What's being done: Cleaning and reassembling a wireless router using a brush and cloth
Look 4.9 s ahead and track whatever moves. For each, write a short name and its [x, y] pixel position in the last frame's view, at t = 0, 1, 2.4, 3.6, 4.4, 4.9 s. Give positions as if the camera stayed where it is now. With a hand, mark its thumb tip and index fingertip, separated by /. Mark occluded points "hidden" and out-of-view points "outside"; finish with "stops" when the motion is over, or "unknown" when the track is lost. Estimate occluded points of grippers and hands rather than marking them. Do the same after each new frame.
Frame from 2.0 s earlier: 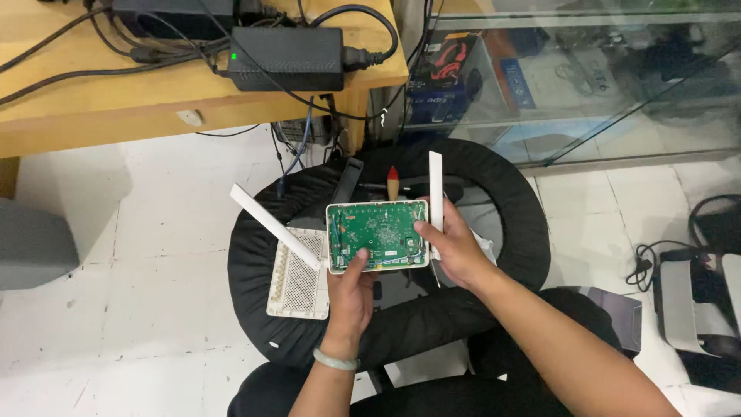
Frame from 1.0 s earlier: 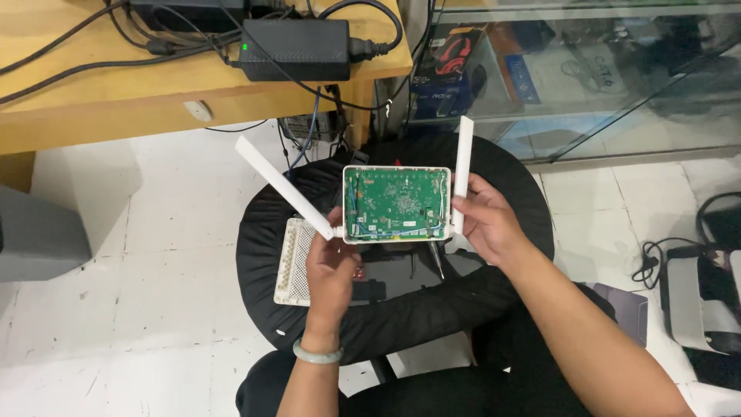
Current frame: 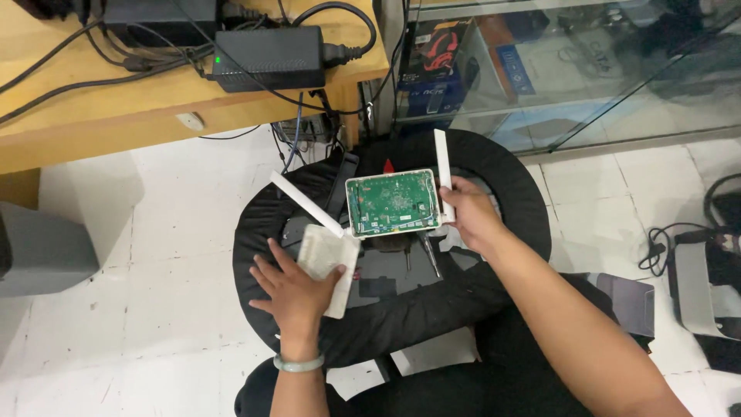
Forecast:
open white router with green circuit board and antennas: [393, 203] [322, 212] [324, 230] [317, 242] stops
white perforated router cover: [326, 270] [339, 280] [481, 170] [327, 265] [323, 254] [347, 255]
wooden paintbrush with red tip: [389, 169] [389, 169] [389, 169] [389, 169] [385, 223] [400, 216]
left hand: [343, 273]/[270, 244] [281, 241]/[289, 239] [296, 250]/[288, 250] [283, 271]/[340, 224] [276, 257]/[325, 215] [303, 251]/[355, 221]
right hand: [439, 189]/[437, 181] [410, 212]/[388, 213] [488, 204]/[488, 205] [385, 243]/[389, 250] [403, 248]/[394, 216] [408, 228]/[411, 218]

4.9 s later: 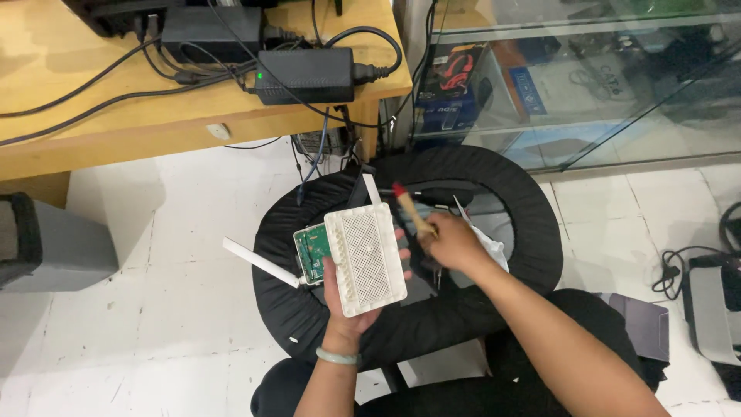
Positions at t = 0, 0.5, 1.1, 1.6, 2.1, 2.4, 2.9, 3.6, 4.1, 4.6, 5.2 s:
white perforated router cover: [365, 258] [385, 260] [396, 269] [405, 271] [403, 276] [398, 267] [392, 266] [393, 268] [391, 268] [389, 270] [392, 235]
wooden paintbrush with red tip: [418, 221] [433, 301] [463, 262] [442, 283] [440, 269] [461, 247] [456, 250] [461, 247] [440, 269] [441, 278] [425, 276]
left hand: [322, 253]/[372, 227] [353, 256]/[405, 239] [365, 258]/[402, 251] [373, 269]/[402, 270] [376, 267]/[406, 266] [367, 257]/[410, 243] [360, 257]/[403, 240] [359, 257]/[403, 238] [357, 258]/[396, 246] [359, 261]/[412, 247] [401, 277]/[392, 245]
right hand: [422, 237]/[426, 227] [407, 316]/[385, 303] [430, 271]/[409, 253] [396, 301]/[379, 290] [410, 284]/[390, 263] [436, 260]/[420, 232] [429, 258]/[419, 234] [436, 251]/[424, 228] [424, 270]/[408, 252] [420, 292]/[402, 276] [407, 285]/[390, 262]

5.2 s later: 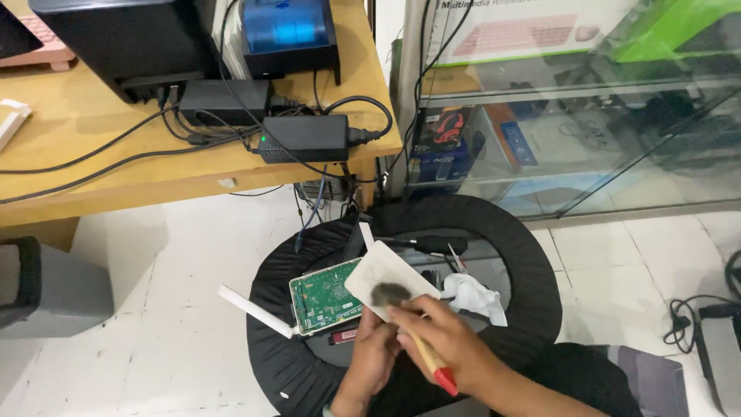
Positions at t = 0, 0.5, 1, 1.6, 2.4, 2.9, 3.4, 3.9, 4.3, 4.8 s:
white perforated router cover: [389, 284] [405, 292] [401, 297] [382, 283] [366, 279] [366, 284] [383, 285] [384, 285] [394, 292] [403, 293]
wooden paintbrush with red tip: [413, 334] [415, 357] [433, 319] [421, 346] [429, 321] [430, 326] [450, 304] [419, 346] [450, 295] [422, 330]
left hand: [399, 327]/[390, 293] [407, 329]/[402, 300] [407, 324]/[396, 291] [352, 307]/[387, 286] [349, 302]/[358, 274] [345, 303]/[353, 276] [358, 304]/[372, 274] [346, 307]/[375, 286] [376, 304]/[383, 281] [404, 328]/[401, 313]
right hand: [404, 337]/[386, 313] [388, 343]/[378, 342] [420, 323]/[401, 294] [404, 349]/[388, 332] [419, 327]/[403, 298] [427, 328]/[408, 301] [435, 305]/[425, 281] [405, 356]/[392, 334] [436, 295]/[431, 272] [411, 339]/[396, 319]

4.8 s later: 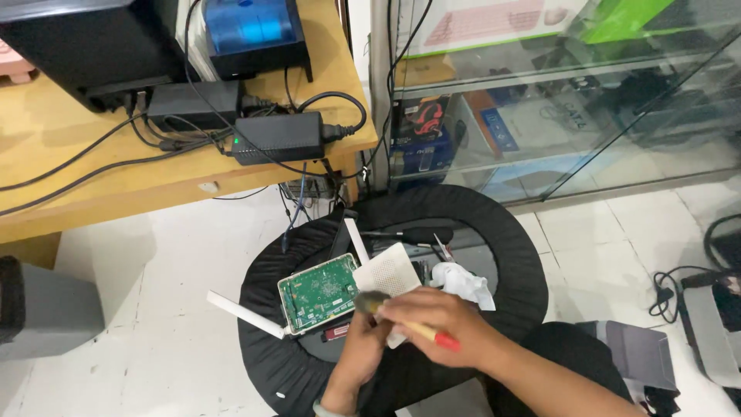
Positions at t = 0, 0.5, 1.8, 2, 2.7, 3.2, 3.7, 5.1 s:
white perforated router cover: [390, 285] [371, 283] [375, 268] [371, 266] [375, 279] [382, 283] [387, 298] [367, 284]
wooden paintbrush with red tip: [406, 321] [498, 237] [464, 251] stops
white cleaning cloth: [463, 284] [463, 284] [416, 251] [414, 252] [355, 294] [403, 280] [407, 270] [417, 283]
left hand: [394, 320]/[390, 305] [373, 303]/[356, 283] [370, 296]/[365, 271] [365, 294]/[362, 266] [339, 285]/[397, 274] [359, 288]/[388, 273] [374, 296]/[396, 270] [343, 290]/[374, 269]
right hand: [397, 330]/[381, 312] [489, 238]/[502, 236] [403, 286]/[404, 287] [388, 288]/[375, 272] [367, 336]/[355, 318] [392, 302]/[375, 278] [375, 319]/[378, 266] [365, 331]/[367, 272]

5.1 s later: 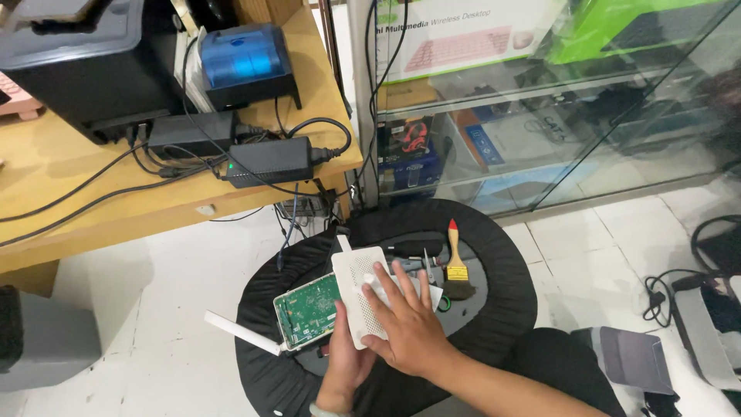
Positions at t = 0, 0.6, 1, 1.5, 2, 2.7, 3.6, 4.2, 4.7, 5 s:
white perforated router cover: [362, 297] [383, 297] [398, 311] [390, 304] [361, 294] [385, 298] [382, 296] [392, 294] [388, 294] [356, 292]
white cleaning cloth: [408, 292] [399, 303] [398, 258] [386, 245] [368, 274] [397, 239] [416, 293] [418, 308] [380, 284] [361, 272]
left hand: [339, 303]/[369, 282] [358, 302]/[377, 278] [375, 311]/[401, 298] [365, 303]/[392, 292] [335, 299]/[365, 280] [358, 298]/[389, 282] [352, 299]/[379, 285] [363, 306]/[378, 286] [361, 303]/[378, 283] [332, 297]/[360, 276]
right hand: [361, 341]/[361, 285] [370, 355]/[355, 289] [384, 301]/[387, 252] [381, 306]/[384, 252] [366, 340]/[367, 276] [381, 292]/[385, 246] [360, 354]/[349, 290] [366, 357]/[342, 299] [365, 347]/[354, 282] [363, 343]/[359, 279]

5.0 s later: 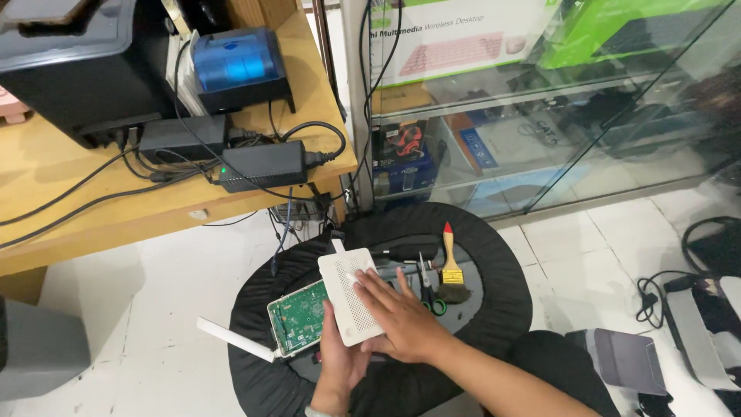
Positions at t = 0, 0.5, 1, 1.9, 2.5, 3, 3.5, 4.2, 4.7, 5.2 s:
white perforated router cover: [352, 297] [379, 301] [383, 310] [378, 298] [371, 303] [351, 295] [353, 296] [377, 298] [366, 297] [387, 295]
white cleaning cloth: [357, 277] [374, 365] [381, 251] [382, 292] [385, 253] [379, 281] [382, 272] [385, 355] [357, 331] [408, 283]
left hand: [327, 302]/[356, 281] [353, 314]/[374, 294] [361, 313]/[386, 295] [353, 310]/[369, 285] [352, 310]/[377, 290] [330, 308]/[361, 287] [326, 308]/[356, 287] [334, 313]/[375, 288] [351, 311]/[388, 297] [369, 316]/[356, 294]
right hand: [359, 348]/[355, 284] [359, 392]/[335, 321] [383, 292]/[384, 250] [365, 355]/[353, 290] [373, 318]/[378, 260] [364, 339]/[367, 284] [370, 332]/[372, 283] [374, 339]/[353, 305] [368, 346]/[356, 336] [401, 284]/[398, 272]

